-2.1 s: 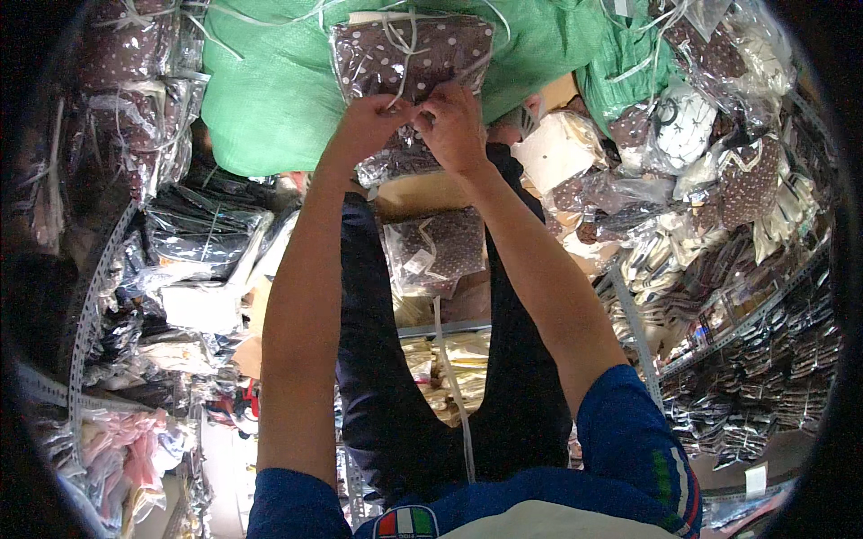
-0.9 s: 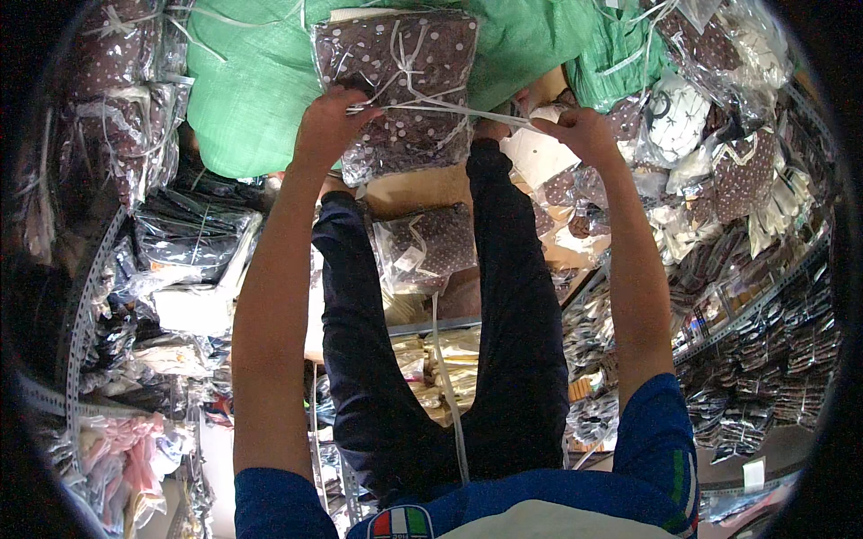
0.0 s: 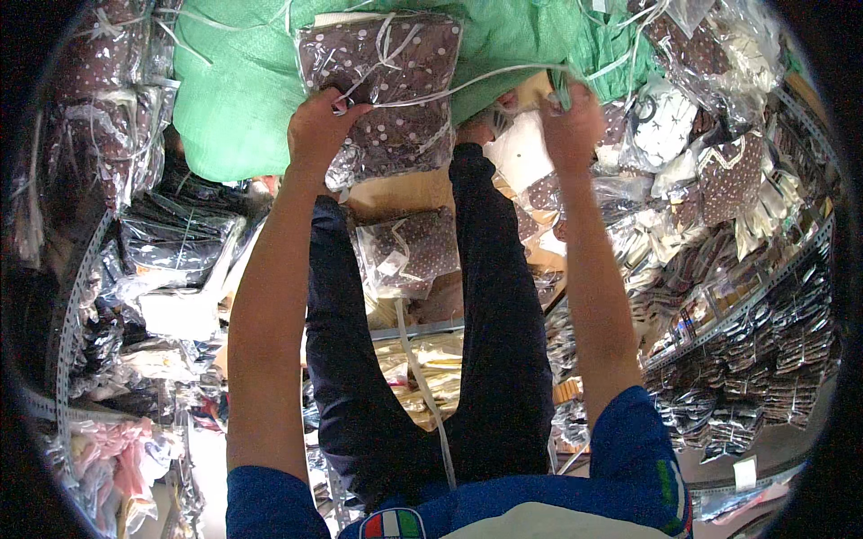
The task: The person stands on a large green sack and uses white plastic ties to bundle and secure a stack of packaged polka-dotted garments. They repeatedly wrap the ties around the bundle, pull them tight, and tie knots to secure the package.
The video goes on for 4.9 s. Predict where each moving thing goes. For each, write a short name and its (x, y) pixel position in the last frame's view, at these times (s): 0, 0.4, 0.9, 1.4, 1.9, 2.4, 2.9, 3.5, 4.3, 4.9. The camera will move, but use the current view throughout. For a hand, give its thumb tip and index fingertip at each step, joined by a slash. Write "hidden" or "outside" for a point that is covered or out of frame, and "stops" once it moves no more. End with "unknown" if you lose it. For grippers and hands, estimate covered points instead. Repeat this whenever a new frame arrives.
white plastic tie: (405, 102) (389, 101) (360, 110) (381, 105) (384, 110) (387, 118) (379, 109) (372, 105) (371, 106) (388, 112)
left hand: (368, 107)/(340, 106) (368, 105)/(340, 102) (361, 53)/(360, 52) (382, 113)/(373, 102) (386, 122)/(377, 117) (375, 122)/(374, 117) (366, 118)/(358, 108) (370, 109)/(366, 104) (356, 107)/(354, 100) (301, 91)/(297, 77)
right hand: (539, 93)/(561, 81) (441, 91)/(434, 94) (355, 120)/(371, 114) (383, 107)/(391, 111) (396, 115)/(391, 103) (387, 130)/(405, 129) (396, 127)/(408, 106) (382, 108)/(384, 103) (388, 100)/(391, 98) (389, 106)/(393, 109)

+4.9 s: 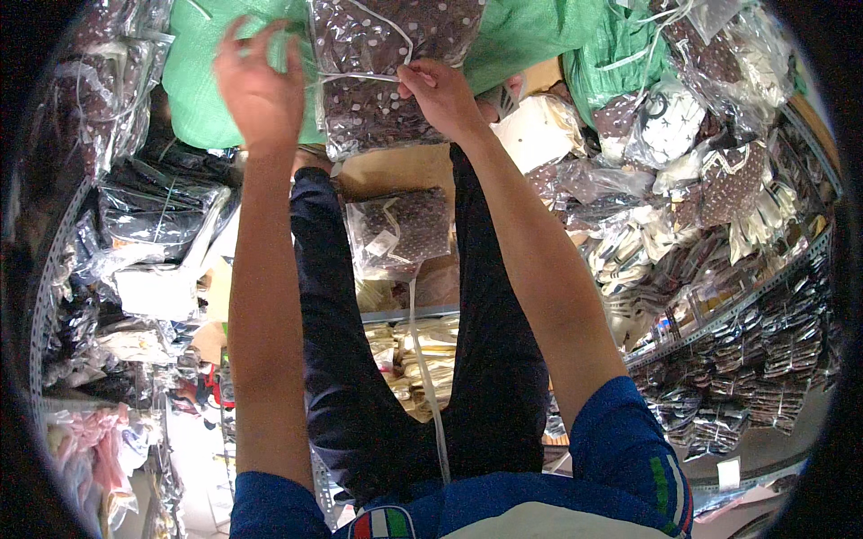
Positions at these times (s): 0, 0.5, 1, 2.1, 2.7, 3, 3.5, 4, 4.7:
bundle of packaged brown polka-dot garments: (391, 70) (393, 67) (389, 68) (394, 66) (396, 66) (390, 67) (405, 83) (358, 38) (373, 80)
white plastic tie: (398, 77) (401, 75) (397, 65) (408, 76) (398, 73) (388, 70) (403, 80) (369, 41) (377, 73)
left hand: (308, 42)/(305, 28) (399, 82)/(398, 80) (393, 67)/(390, 65) (404, 77)/(399, 70) (356, 72)/(348, 68) (333, 55)/(302, 59) (336, 43)/(327, 67) (261, 98)/(298, 100) (325, 97)/(333, 107)
right hand: (400, 70)/(402, 75) (405, 75)/(411, 69) (396, 73)/(400, 67) (415, 89)/(426, 85) (444, 84)/(460, 76) (448, 61)/(471, 48) (464, 91)/(469, 79) (448, 86)/(455, 80) (444, 88)/(449, 77)

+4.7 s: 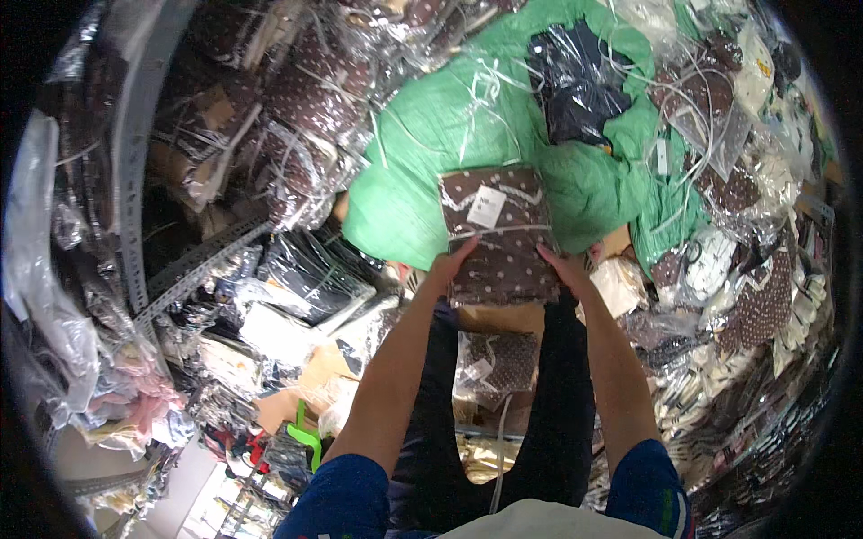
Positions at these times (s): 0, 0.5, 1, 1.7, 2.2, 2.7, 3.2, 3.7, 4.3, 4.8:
bundle of packaged brown polka-dot garments: (499, 234) (507, 290) (565, 309) (628, 255) (590, 193) (591, 192) (584, 214) (531, 196) (535, 188) (547, 197)
white plastic tie: (502, 230) (507, 287) (563, 340) (615, 278) (579, 205) (578, 207) (573, 228) (519, 214) (516, 197) (530, 214)
left hand: (470, 240)/(470, 247) (485, 303)/(483, 305) (527, 353)/(514, 312) (580, 216)/(560, 220) (478, 201)/(474, 197) (486, 183)/(493, 200) outside outside outside outside
right hand: (541, 246)/(546, 238) (551, 314)/(545, 302) (609, 348)/(593, 310) (656, 301)/(644, 283) (638, 244)/(628, 234) (643, 238)/(622, 231) (627, 254)/(623, 246) (567, 232)/(564, 230) (563, 224)/(567, 220) (573, 237)/(579, 230)

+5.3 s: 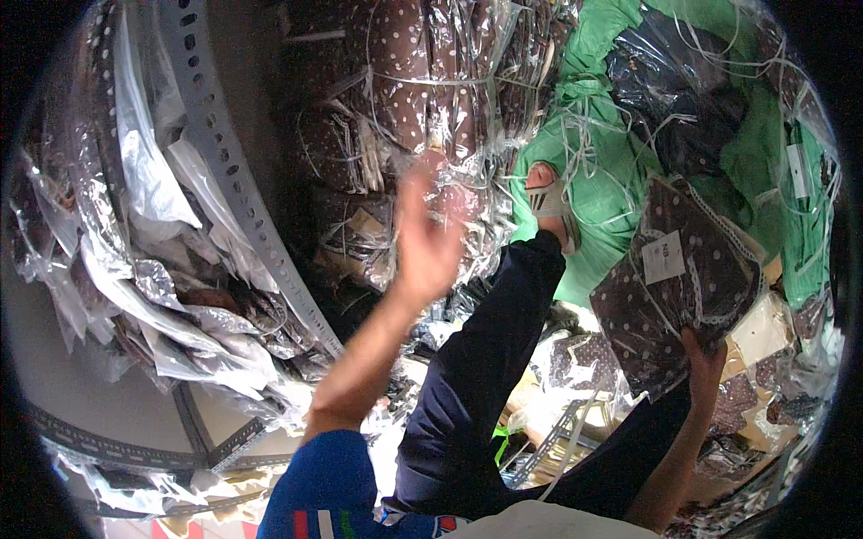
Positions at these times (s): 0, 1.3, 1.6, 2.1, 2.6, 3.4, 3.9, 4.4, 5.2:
bundle of packaged brown polka-dot garments: (677, 286) (703, 273) (699, 267) (697, 269) (720, 303) (686, 243) (674, 130) (673, 114) (670, 113)
white plastic tie: (657, 303) (694, 278) (684, 272) (682, 280) (706, 324) (678, 268) (676, 139) (674, 121) (670, 119)
left hand: (464, 195)/(439, 162) (649, 387)/(645, 381) (648, 389)/(643, 384) (655, 389)/(647, 378) (668, 411)/(667, 381) (574, 251)/(573, 273) (593, 235)/(588, 253) (590, 241)/(591, 243) (568, 251)/(580, 266)
right hand: (687, 335)/(697, 322) (724, 308)/(730, 297) (716, 303)/(720, 291) (710, 310)/(719, 297) (728, 352)/(736, 339) (730, 264)/(731, 237) (713, 115)/(705, 120) (705, 102)/(693, 107) (705, 104)/(694, 107)

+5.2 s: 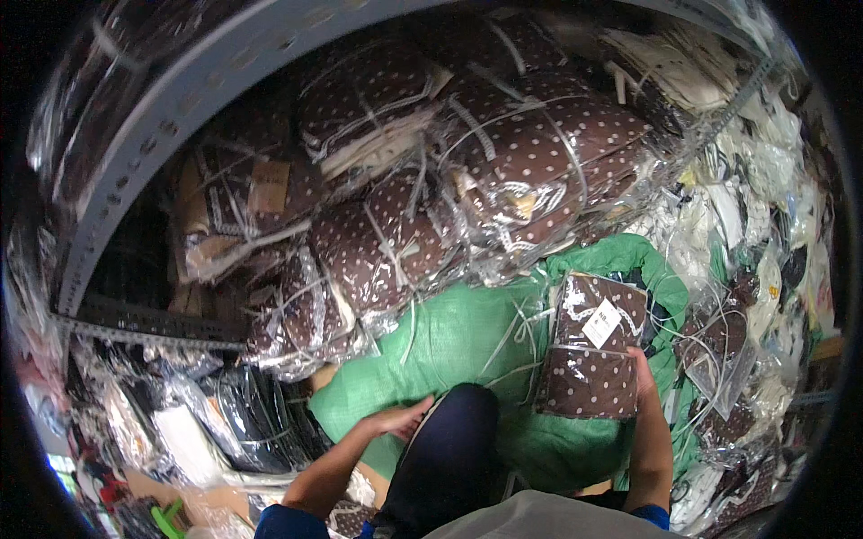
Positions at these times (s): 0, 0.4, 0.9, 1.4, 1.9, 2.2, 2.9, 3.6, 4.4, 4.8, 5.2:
bundle of packaged brown polka-dot garments: (593, 346) (586, 356) (572, 363) (571, 370) (579, 348) (604, 354) (635, 328) (455, 1) hidden hidden hidden
white plastic tie: (591, 350) (585, 362) (570, 379) (569, 379) (579, 351) (596, 359) (629, 336) hidden hidden hidden hidden
left hand: (429, 411)/(421, 433) (493, 26)/(482, 21) (433, 2)/outside (422, 8)/(417, 1) (544, 153)/(538, 128) (519, 410)/(511, 391) (536, 387)/(542, 341) outside (419, 5)/outside (386, 438)/(380, 422) (522, 459)/(495, 416)
right hand: (632, 350)/(615, 350) (626, 356)/(612, 355) (612, 369)/(604, 363) (610, 370)/(604, 365) (619, 348)/(604, 349) (636, 361)/(632, 338) (661, 396)/(649, 361) (557, 310)/(574, 267) (571, 346)/(582, 339) (553, 348)/(563, 333) (537, 439)/(546, 401)

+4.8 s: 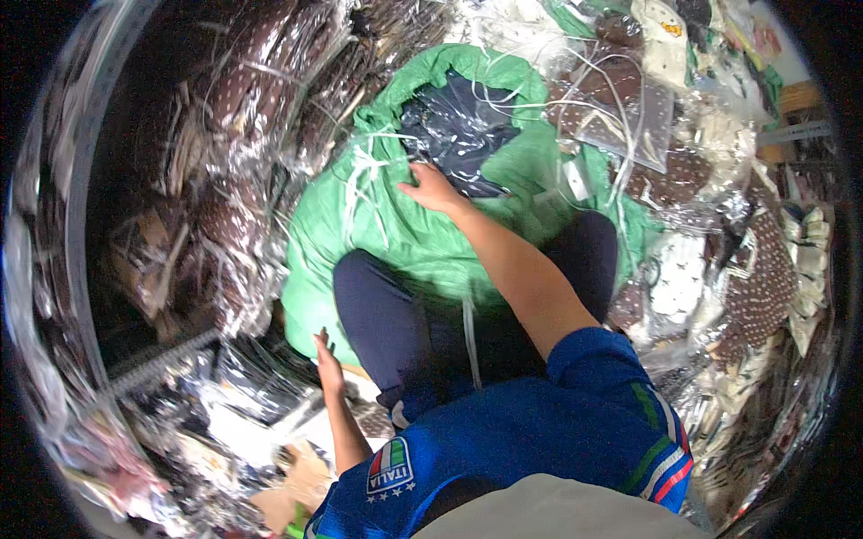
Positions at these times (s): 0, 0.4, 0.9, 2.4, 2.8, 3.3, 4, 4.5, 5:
white plastic tie: hidden (355, 295) (355, 295) (355, 295) (394, 324) (384, 325) (388, 341) (390, 349) (390, 350)
left hand: (308, 336)/(312, 328) (419, 297)/(389, 271) (439, 309)/(413, 283) (397, 330)/(386, 316) (383, 308)/(388, 294) (392, 329)/(392, 326) (384, 330)/(384, 322) (393, 333)/(387, 320) (396, 338)/(387, 317)
right hand: (398, 188)/(406, 171) (451, 271)/(435, 234) (444, 269)/(436, 230) (412, 294)/(413, 286) (410, 325)/(419, 320) (381, 298)/(383, 290) (410, 332)/(402, 312) (409, 338)/(401, 316) (414, 339)/(403, 319)

